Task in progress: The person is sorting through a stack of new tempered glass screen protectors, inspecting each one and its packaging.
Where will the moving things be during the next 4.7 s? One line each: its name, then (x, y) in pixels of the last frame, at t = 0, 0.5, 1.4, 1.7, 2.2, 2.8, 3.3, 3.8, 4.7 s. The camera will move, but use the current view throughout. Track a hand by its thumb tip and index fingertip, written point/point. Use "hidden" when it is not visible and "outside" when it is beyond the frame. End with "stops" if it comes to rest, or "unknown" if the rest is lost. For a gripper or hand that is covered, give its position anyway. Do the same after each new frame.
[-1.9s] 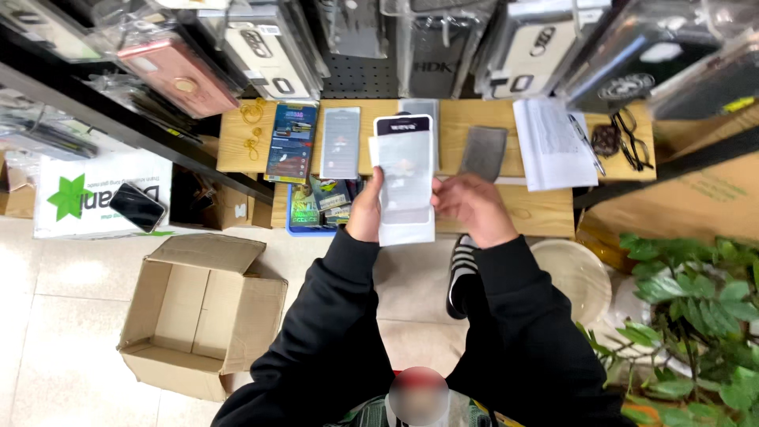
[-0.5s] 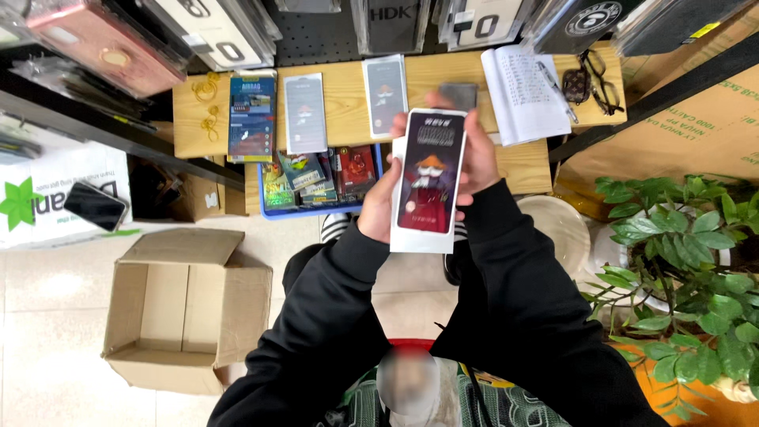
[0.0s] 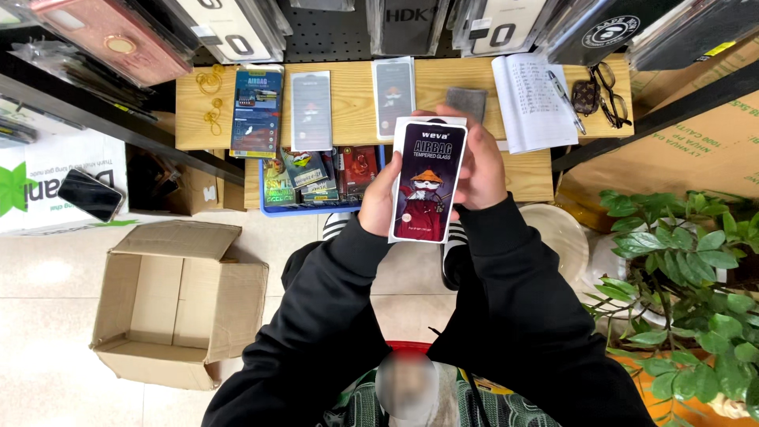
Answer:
tempered glass screen protector with cartoon print: (427, 181) (418, 178) (371, 153) (367, 148) (401, 170) (398, 169) (403, 176) (422, 189) (414, 183)
white translucent sleeve: (419, 180) (410, 177) (364, 154) (361, 149) (396, 169) (393, 169) (395, 174) (410, 177) (409, 178)
left hand: (396, 150)/(451, 156) (387, 147)/(439, 152) (335, 130)/(393, 125) (329, 129)/(392, 124) (365, 141)/(415, 140) (371, 140)/(416, 142) (377, 152)/(409, 154) (407, 159)/(442, 171) (391, 149)/(424, 152)
right hand: (470, 137)/(438, 113) (461, 154)/(452, 109) (381, 236)/(357, 197) (375, 256)/(351, 220) (401, 225)/(375, 183) (413, 220)/(398, 166) (402, 216)/(377, 174) (440, 183)/(425, 131) (448, 187)/(446, 127)

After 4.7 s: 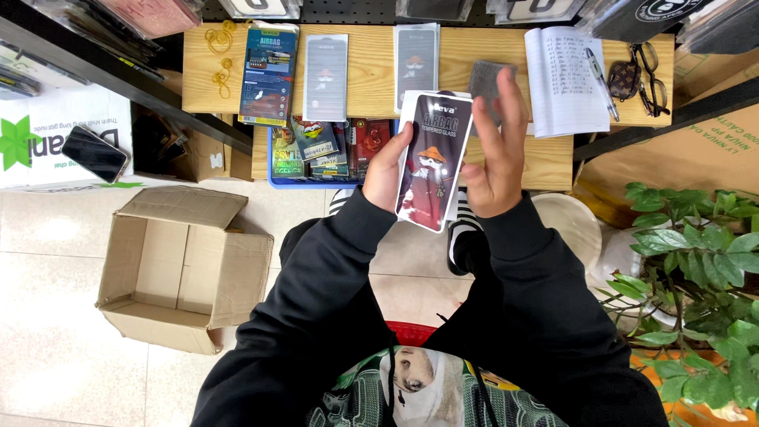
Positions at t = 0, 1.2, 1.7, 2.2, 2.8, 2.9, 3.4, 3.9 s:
tempered glass screen protector with cartoon print: (433, 163) (368, 114) (401, 131) (393, 129) (395, 131) (395, 132) (403, 135) (432, 151)
white translucent sleeve: (427, 157) (371, 112) (387, 130) (384, 129) (378, 132) (379, 133) (378, 134) (412, 154)
left hand: (411, 124)/(446, 130) (329, 94)/(376, 68) (362, 98)/(424, 96) (343, 90)/(416, 90) (356, 99)/(412, 98) (357, 98)/(417, 98) (384, 107)/(401, 94) (421, 152)/(425, 84)
right hand: (472, 169)/(477, 103) (428, 222)/(404, 166) (408, 247)/(388, 199) (436, 232)/(418, 188) (414, 248)/(395, 206) (414, 250)/(395, 207) (421, 253)/(395, 207) (450, 212)/(420, 166)

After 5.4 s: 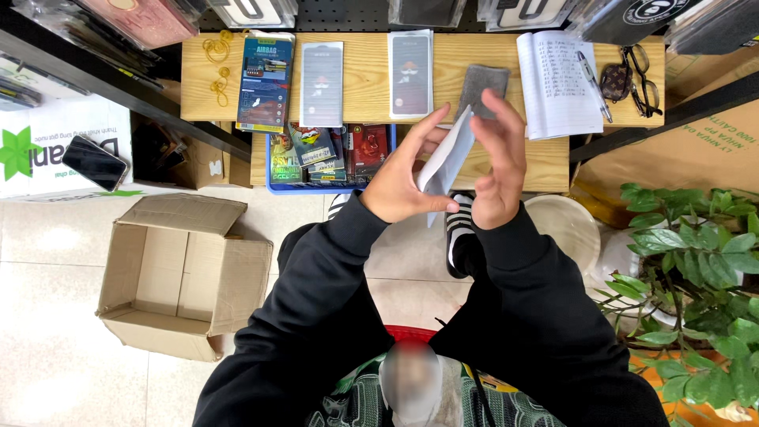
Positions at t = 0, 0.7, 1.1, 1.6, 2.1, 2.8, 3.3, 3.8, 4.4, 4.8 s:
tempered glass screen protector with cartoon print: (458, 152) (480, 156) (468, 165) (467, 164) (471, 163) (472, 166) (469, 165) (468, 160) (438, 161) (432, 171)
white translucent sleeve: (441, 159) (408, 142) (409, 139) (409, 137) (407, 138) (409, 140) (405, 137) (404, 141) (422, 166) (419, 173)
left hand: (462, 214)/(444, 108) (440, 155)/(415, 88) (436, 153)/(413, 91) (438, 150)/(414, 91) (432, 148)/(412, 91) (441, 159)/(409, 92) (437, 152)/(408, 92) (406, 140)/(406, 102) (431, 150)/(446, 124) (404, 132)/(465, 152)
right hand: (483, 184)/(471, 116) (535, 124)/(481, 88) (528, 129)/(461, 100) (527, 121)/(463, 98) (533, 119)/(464, 97) (534, 126)/(466, 101) (527, 121)/(461, 100) (521, 109)/(467, 88) (467, 135)/(472, 97) (478, 130)/(466, 110)

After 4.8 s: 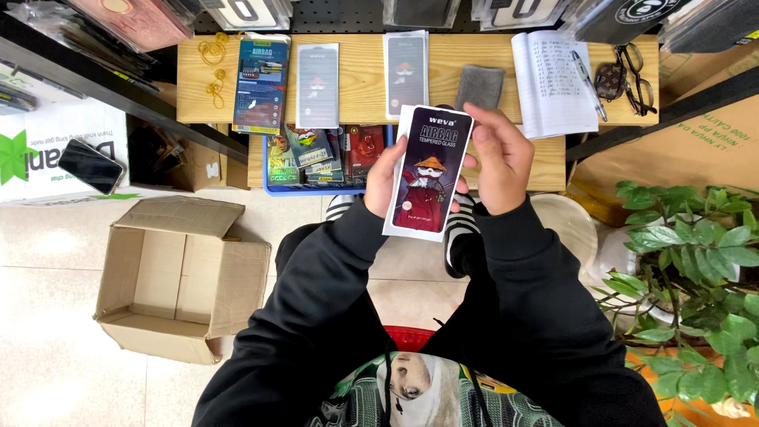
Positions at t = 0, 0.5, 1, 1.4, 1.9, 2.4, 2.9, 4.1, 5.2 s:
tempered glass screen protector with cartoon print: (429, 170) (417, 170) (400, 154) (384, 140) (375, 132) (413, 146) (391, 139) (430, 167) (385, 131)
white translucent sleeve: (416, 172) (407, 170) (390, 157) (374, 147) (366, 139) (400, 152) (374, 146) (416, 171) (362, 130)
gray cleaning cloth: (478, 94) (478, 94) (474, 108) (459, 122) (458, 136) (436, 146) (397, 165) (481, 136) (388, 209)
left hand: (401, 132)/(462, 151) (383, 139)/(445, 143) (364, 128)/(424, 121) (346, 116)/(405, 106) (337, 110)/(394, 98) (388, 123)/(417, 112) (363, 122)/(388, 108) (416, 144)/(429, 124) (355, 109)/(402, 104)
right hand: (475, 129)/(462, 109) (499, 95)/(506, 91) (471, 109)/(494, 104) (468, 103)/(483, 103) (497, 99)/(494, 79) (459, 113)/(478, 101) (416, 139)/(443, 138) (470, 107)/(486, 114) (395, 189)/(394, 194)

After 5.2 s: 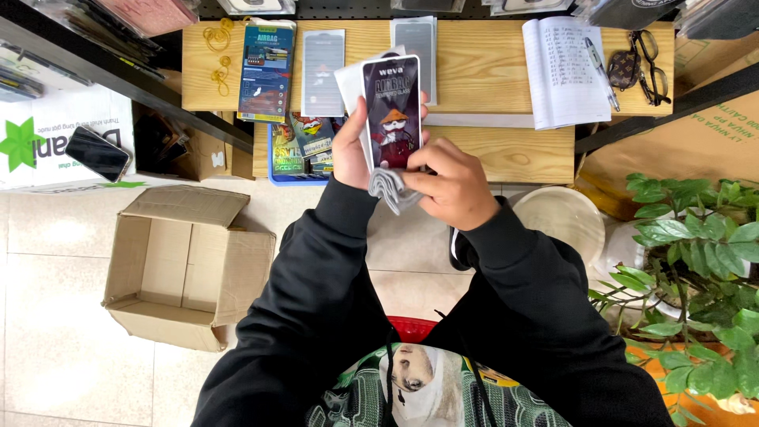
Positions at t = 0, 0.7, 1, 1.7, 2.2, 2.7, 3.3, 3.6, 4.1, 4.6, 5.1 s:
tempered glass screen protector with cartoon print: (393, 116) (426, 153) (424, 150) (422, 143) (377, 108) (354, 105) (371, 108) (370, 106) (365, 102) (373, 105) (407, 126)
white translucent sleeve: (369, 115) (409, 146) (407, 145) (400, 140) (345, 97) (324, 99) (349, 113) (345, 112) (340, 110) (350, 112) (381, 133)
gray cleaning cloth: (397, 190) (437, 118) (439, 114) (429, 138) (391, 182) (405, 176) (428, 141) (383, 175) (386, 174) (417, 155) (400, 152)
left hand: (362, 93)/(411, 88) (418, 115)/(441, 106) (414, 119)/(442, 110) (405, 127)/(423, 118) (339, 92)/(395, 77) (314, 88)/(373, 61) (330, 89)/(391, 68) (332, 90)/(391, 72) (326, 87)/(386, 69) (341, 87)/(384, 64) (379, 106)/(422, 100)
right hand: (402, 177)/(401, 181) (438, 127)/(433, 114) (448, 125)/(438, 105) (422, 152)/(415, 136) (397, 191)/(372, 189) (410, 179)/(391, 186) (461, 141)/(451, 131) (392, 183)/(375, 182) (397, 175)/(380, 180) (415, 172)/(398, 172) (410, 154)/(390, 138)

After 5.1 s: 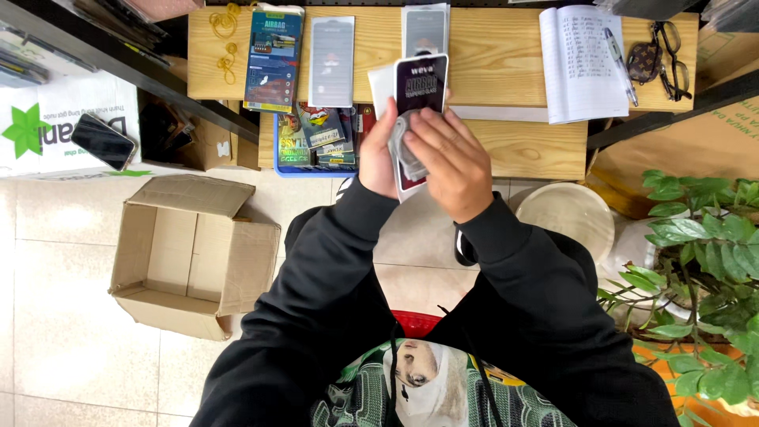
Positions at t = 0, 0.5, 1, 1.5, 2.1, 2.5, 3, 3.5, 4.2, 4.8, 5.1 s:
tempered glass screen protector with cartoon print: (420, 119) (450, 158) (446, 144) (440, 143) (439, 141) (439, 137) (435, 127) (427, 129) (454, 152) (473, 176) (505, 146)
white translucent sleeve: (393, 126) (434, 155) (430, 141) (426, 140) (425, 138) (425, 135) (422, 127) (411, 129) (434, 146) (461, 173) (451, 153)
gray cleaning cloth: (415, 146) (476, 102) (536, 92) (529, 87) (507, 69) stops
left hand: (391, 97)/(436, 92) (446, 126)/(473, 116) (416, 112)/(474, 108) (405, 111)/(466, 107) (401, 111)/(472, 107) (401, 107)/(470, 102) (398, 95)/(460, 91) (385, 95)/(449, 95) (431, 118)/(476, 127) (459, 135)/(497, 162) (443, 123)/(464, 134)
right hand: (423, 148)/(402, 131) (480, 105)/(480, 86) (558, 76)/(553, 59) (548, 56)/(542, 58) (511, 69)/(536, 38) (500, 56)/(510, 32) (476, 85)/(471, 86) (478, 107)/(461, 119) (539, 121)/(503, 79) (532, 174)/(459, 104) (574, 125)/(509, 76)

